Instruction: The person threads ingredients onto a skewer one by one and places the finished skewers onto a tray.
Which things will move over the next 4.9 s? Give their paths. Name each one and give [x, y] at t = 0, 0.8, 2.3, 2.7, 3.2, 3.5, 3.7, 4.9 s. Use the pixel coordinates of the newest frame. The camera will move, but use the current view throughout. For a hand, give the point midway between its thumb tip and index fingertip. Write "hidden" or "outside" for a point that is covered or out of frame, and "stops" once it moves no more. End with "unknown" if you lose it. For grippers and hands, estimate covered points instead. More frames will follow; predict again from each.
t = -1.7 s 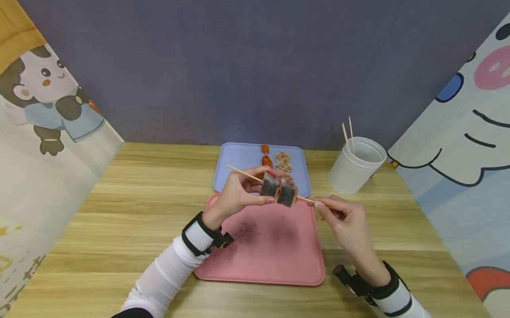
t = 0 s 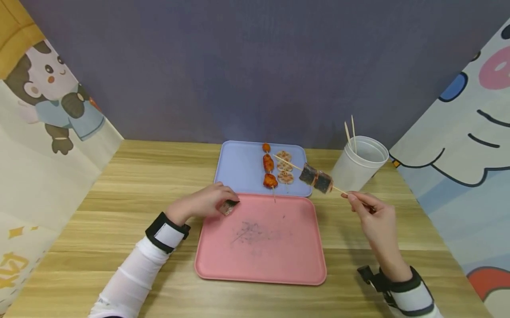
wooden skewer: [312, 176] [308, 179] [303, 175] [293, 172] [291, 168] [295, 166] stops
dark-skinned fish chunk: [323, 182] [318, 185] [313, 181] [305, 178] [306, 175] [310, 173] stops
dark-skinned fish chunk: [308, 175] [303, 178] [298, 174] [289, 173] [289, 169] [293, 167] stops
dark-skinned fish chunk: [228, 207] [228, 208] [235, 184] [230, 164] [230, 149] [231, 141] [232, 142] [237, 153]
left hand: [232, 208] [232, 211] [238, 184] [233, 166] [231, 149] [233, 141] [234, 142] [234, 152]
right hand: [351, 195] [347, 197] [344, 192] [337, 187] [339, 186] [344, 185] stops

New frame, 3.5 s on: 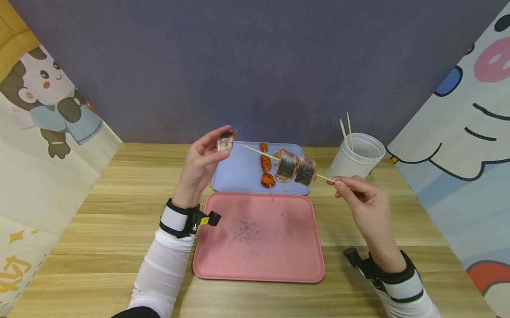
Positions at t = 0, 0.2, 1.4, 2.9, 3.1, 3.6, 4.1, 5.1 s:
dark-skinned fish chunk: [226, 141] [227, 142] [233, 153] [235, 141] [236, 141] [239, 143] [242, 145] [236, 154]
left hand: [228, 141] [229, 142] [230, 152] [233, 139] [234, 139] [237, 141] [239, 144] [237, 150]

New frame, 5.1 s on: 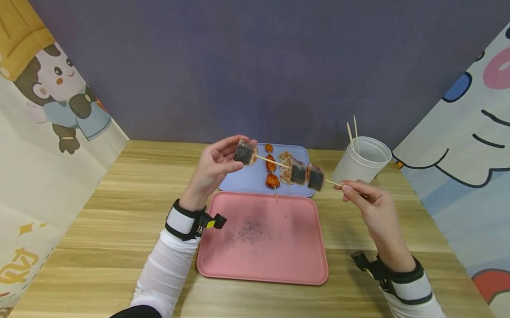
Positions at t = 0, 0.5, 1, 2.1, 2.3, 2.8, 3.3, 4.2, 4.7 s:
wooden skewer: [295, 170] [296, 173] [293, 179] [286, 179] [285, 178] [283, 185] [282, 172] [262, 162] [254, 172]
dark-skinned fish chunk: [316, 178] [317, 180] [312, 185] [302, 187] [301, 186] [294, 196] [280, 174] [262, 158] [254, 164]
dark-skinned fish chunk: [299, 172] [300, 176] [293, 180] [283, 179] [283, 179] [281, 183] [273, 160] [262, 149] [254, 156]
dark-skinned fish chunk: [245, 154] [246, 159] [255, 167] [266, 172] [265, 172] [267, 172] [268, 146] [262, 138] [254, 148]
left hand: [246, 150] [250, 158] [258, 164] [272, 173] [272, 172] [269, 172] [237, 153] [150, 169] [121, 169]
right hand: [343, 186] [348, 188] [347, 190] [333, 195] [331, 197] [317, 218] [297, 203] [263, 178] [255, 182]

